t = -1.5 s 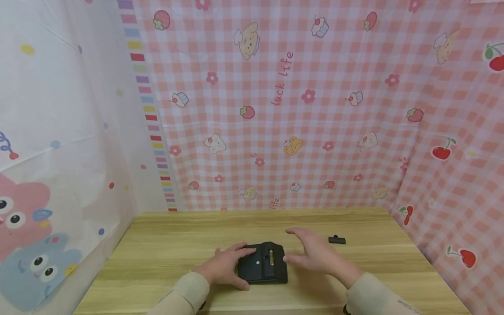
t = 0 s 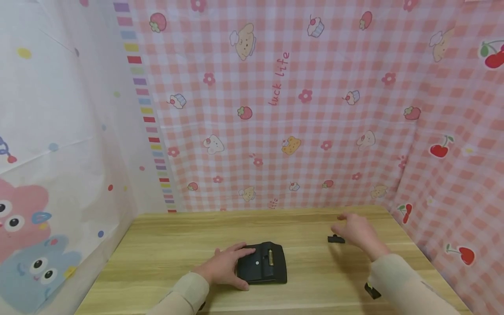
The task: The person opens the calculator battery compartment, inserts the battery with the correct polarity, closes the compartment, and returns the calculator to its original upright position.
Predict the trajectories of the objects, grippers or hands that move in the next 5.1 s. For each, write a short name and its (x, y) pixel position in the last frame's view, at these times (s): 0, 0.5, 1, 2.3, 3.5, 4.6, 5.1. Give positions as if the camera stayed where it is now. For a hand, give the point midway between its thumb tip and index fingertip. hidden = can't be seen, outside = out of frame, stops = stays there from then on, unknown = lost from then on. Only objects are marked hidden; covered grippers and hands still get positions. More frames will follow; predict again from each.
small black battery cover: (335, 239) (335, 239) hidden hidden (332, 225) (291, 234) (282, 249)
right hand: (330, 219) (330, 226) (326, 231) (330, 232) (325, 226) (288, 233) (280, 247)

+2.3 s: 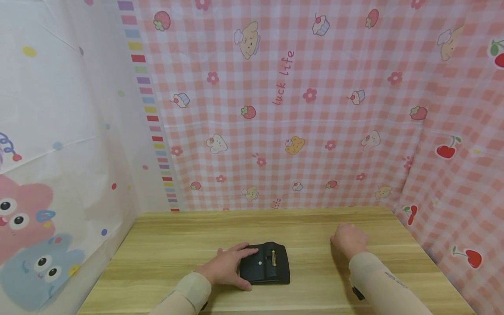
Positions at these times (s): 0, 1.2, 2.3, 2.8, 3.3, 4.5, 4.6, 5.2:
small black battery cover: hidden (336, 226) (295, 235) (285, 250) (281, 254) (277, 256) (277, 256) (273, 258)
right hand: (333, 232) (328, 227) (291, 234) (283, 248) (279, 252) (276, 255) (275, 255) (270, 256)

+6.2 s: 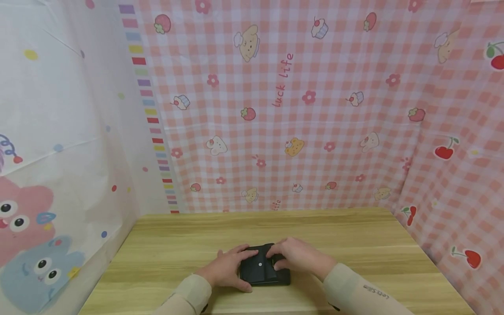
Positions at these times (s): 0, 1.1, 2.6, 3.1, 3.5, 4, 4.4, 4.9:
right hand: (269, 259) (270, 258) (269, 260) (268, 260) (268, 261) (268, 261) (269, 251) (283, 228)

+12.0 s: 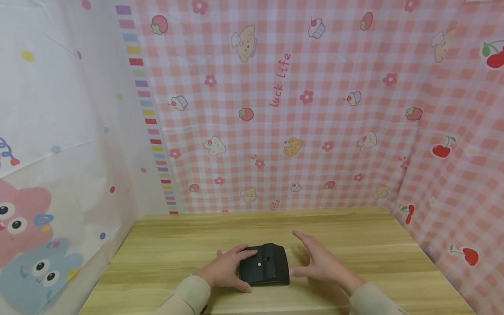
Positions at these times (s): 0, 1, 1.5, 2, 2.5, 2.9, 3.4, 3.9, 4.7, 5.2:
black calculator: (265, 265) (265, 265) (265, 265) (265, 265) (265, 265) (264, 264) (266, 262) (268, 258) (270, 254) (270, 255)
small black battery cover: (272, 260) (272, 260) (272, 260) (272, 260) (272, 260) (272, 260) (273, 257) (276, 253) (279, 246) (280, 247)
right hand: (288, 246) (274, 253) (273, 258) (273, 259) (273, 258) (273, 258) (276, 256) (278, 252) (282, 248) (282, 250)

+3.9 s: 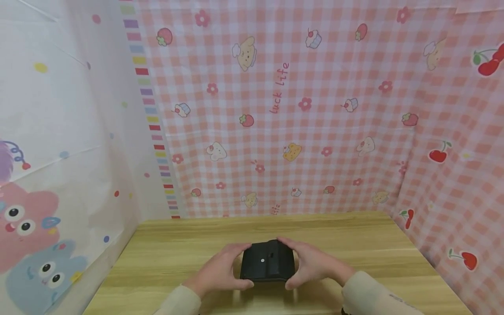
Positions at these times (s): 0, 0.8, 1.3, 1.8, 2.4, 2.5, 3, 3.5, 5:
black calculator: (268, 262) (270, 257) (270, 258) (270, 258) (269, 257) (269, 257) (270, 256) (270, 254) (267, 249)
left hand: (252, 258) (251, 260) (254, 259) (254, 259) (253, 258) (253, 257) (254, 256) (252, 254) (248, 249)
right hand: (278, 255) (281, 251) (282, 253) (281, 253) (281, 252) (281, 252) (282, 251) (282, 247) (289, 235)

